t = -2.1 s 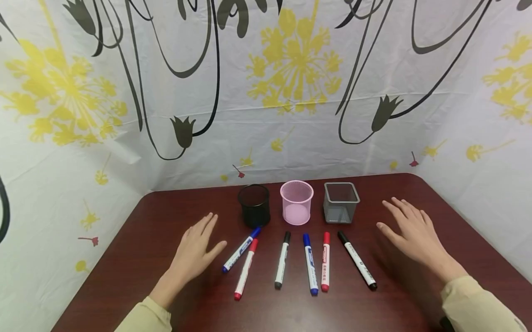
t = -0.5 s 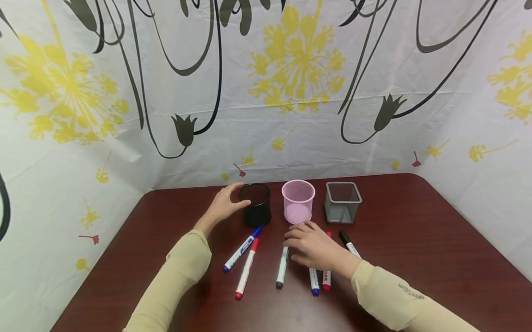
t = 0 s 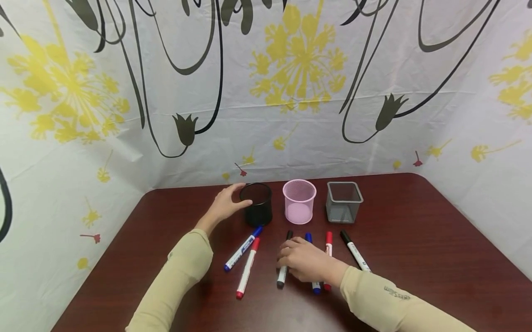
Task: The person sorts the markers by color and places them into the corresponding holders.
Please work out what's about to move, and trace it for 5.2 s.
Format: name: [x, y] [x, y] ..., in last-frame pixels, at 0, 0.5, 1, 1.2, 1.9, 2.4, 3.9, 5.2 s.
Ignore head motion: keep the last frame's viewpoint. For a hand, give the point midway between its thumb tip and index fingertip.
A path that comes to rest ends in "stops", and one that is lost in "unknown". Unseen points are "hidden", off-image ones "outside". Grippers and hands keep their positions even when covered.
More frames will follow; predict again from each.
white marker with black cap: [284, 259] [284, 261] [281, 257] [281, 250] [285, 231] [281, 208] [270, 160] [261, 167]
right hand: [288, 267] [287, 269] [281, 262] [281, 255] [288, 227] [285, 200] [273, 148] [263, 157]

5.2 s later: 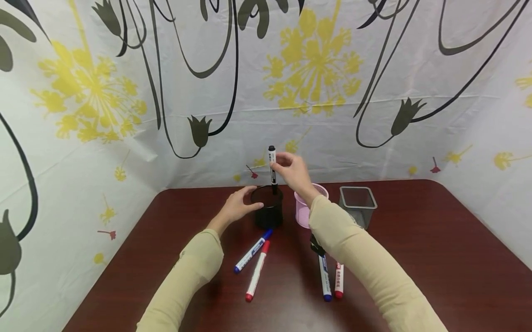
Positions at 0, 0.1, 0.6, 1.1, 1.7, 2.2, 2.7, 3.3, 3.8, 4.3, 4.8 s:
white marker with black cap: [274, 170] [273, 172] [273, 187] [273, 195] [271, 199] [266, 196] stops
white marker with black cap: [375, 264] [375, 264] [375, 264] [375, 264] [375, 264] [375, 264] [375, 264] [375, 264] [375, 264] [375, 264] [387, 266]
right hand: [276, 160] [275, 162] [275, 177] [275, 187] [275, 190] [284, 190] [305, 207] [332, 237] [368, 257] [385, 273] [385, 279]

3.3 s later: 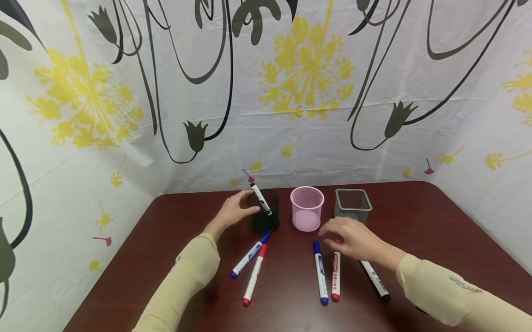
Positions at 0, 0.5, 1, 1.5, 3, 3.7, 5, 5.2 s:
white marker with black cap: [371, 273] [371, 273] [371, 273] [372, 264] [372, 266] [373, 255] [346, 231] [342, 225]
right hand: [328, 239] [363, 258] [380, 274] [380, 280] [375, 281] [374, 259] [355, 227] [351, 222]

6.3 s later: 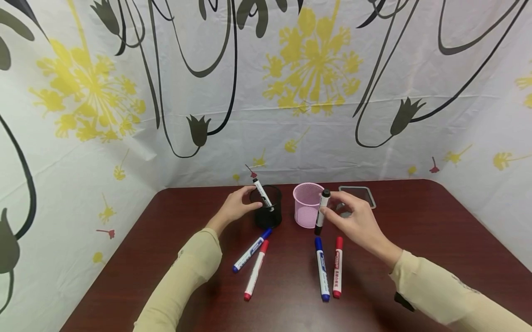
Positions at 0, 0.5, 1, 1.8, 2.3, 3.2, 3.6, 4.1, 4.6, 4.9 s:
white marker with black cap: [322, 212] [309, 206] [296, 201] [284, 186] [278, 176] [270, 166] [267, 166] [267, 170] [269, 181] [272, 187]
right hand: [328, 205] [313, 197] [300, 192] [288, 176] [282, 165] [272, 155] [270, 155] [268, 159] [270, 171] [274, 177]

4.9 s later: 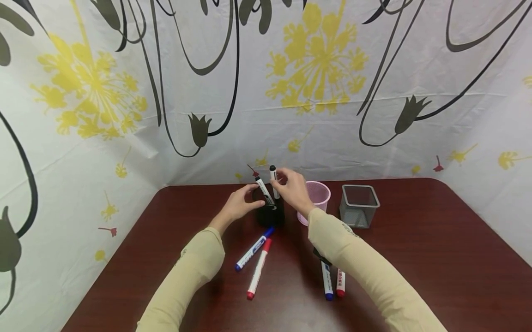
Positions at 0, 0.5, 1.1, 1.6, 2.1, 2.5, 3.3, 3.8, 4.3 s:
right hand: [277, 176] [282, 183] [285, 182] [292, 179] [318, 177] [331, 179] [324, 189] stops

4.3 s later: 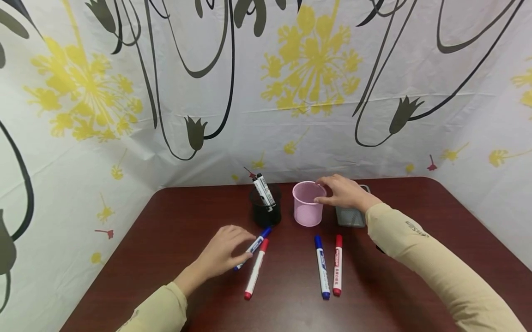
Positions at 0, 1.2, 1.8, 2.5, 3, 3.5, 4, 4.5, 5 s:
white marker with red cap: [257, 268] [260, 268] [261, 273] [270, 278] [278, 279] [281, 269] [290, 260] [291, 250] [297, 244]
left hand: [258, 246] [265, 281] [267, 285] [281, 284] [288, 282] [291, 267] [301, 258] [301, 246] [307, 239]

